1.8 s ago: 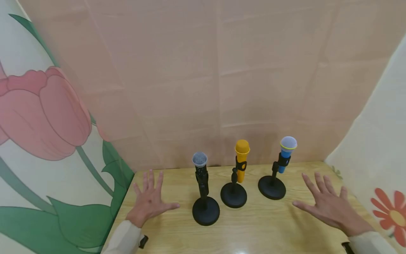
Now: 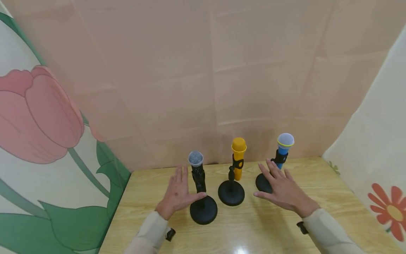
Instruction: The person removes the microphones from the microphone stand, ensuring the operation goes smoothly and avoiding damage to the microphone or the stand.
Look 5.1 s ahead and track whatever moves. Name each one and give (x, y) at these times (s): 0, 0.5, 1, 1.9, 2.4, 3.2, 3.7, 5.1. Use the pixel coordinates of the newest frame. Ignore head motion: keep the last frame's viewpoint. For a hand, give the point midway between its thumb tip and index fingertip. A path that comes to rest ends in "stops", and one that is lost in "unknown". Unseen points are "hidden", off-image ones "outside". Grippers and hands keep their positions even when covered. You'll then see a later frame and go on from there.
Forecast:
black microphone with silver head: (198, 172) (198, 172) (198, 172) (209, 177) (214, 180) stops
left hand: (203, 179) (206, 177) (208, 179) (212, 184) (216, 185) stops
right hand: (265, 178) (258, 180) (254, 181) (247, 181) (241, 180) (227, 176) (223, 175) (221, 175)

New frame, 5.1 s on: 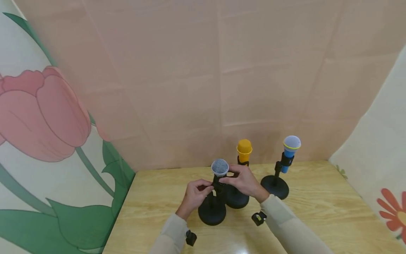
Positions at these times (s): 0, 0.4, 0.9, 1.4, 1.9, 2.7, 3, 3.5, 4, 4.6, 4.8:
black microphone with silver head: (219, 181) (220, 180) (219, 179) (219, 177) (219, 174) (219, 171) (219, 170) (219, 169) (219, 168) (220, 166) (220, 165)
right hand: (226, 176) (226, 176) (227, 173) (226, 172) (226, 168) (227, 164) (227, 163) (226, 162) (226, 161) (227, 158) (227, 157)

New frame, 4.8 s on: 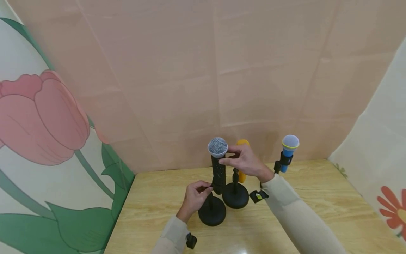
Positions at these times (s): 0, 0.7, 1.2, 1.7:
black microphone with silver head: (218, 165) (219, 160) (219, 159) (221, 153)
right hand: (225, 157) (227, 152) (227, 150) (231, 140)

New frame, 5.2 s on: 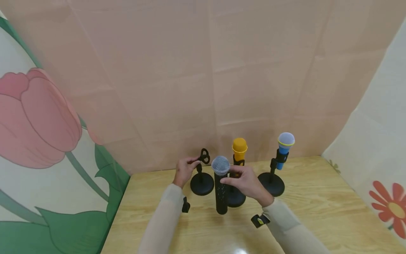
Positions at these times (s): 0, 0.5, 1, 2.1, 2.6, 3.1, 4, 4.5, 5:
black microphone with silver head: (221, 186) (218, 193) (214, 197) (209, 202) (208, 205) (208, 208) (205, 212) stops
black round-base microphone stand: (200, 174) (199, 170) (198, 167) stops
left hand: (207, 160) (205, 157) (204, 154) stops
right hand: (228, 176) (224, 181) (220, 184) (214, 185) (214, 188) (213, 191) (212, 197) stops

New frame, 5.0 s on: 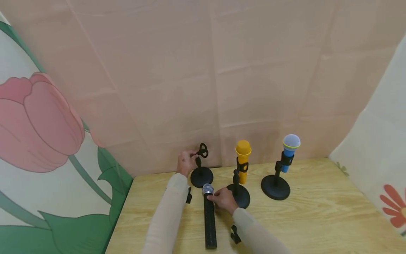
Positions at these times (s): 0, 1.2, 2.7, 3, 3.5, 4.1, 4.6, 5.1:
left hand: (205, 154) (219, 164) (247, 172) (247, 171) (245, 171) (242, 171) stops
right hand: (217, 199) (238, 193) (255, 160) (253, 159) (252, 159) (249, 161) stops

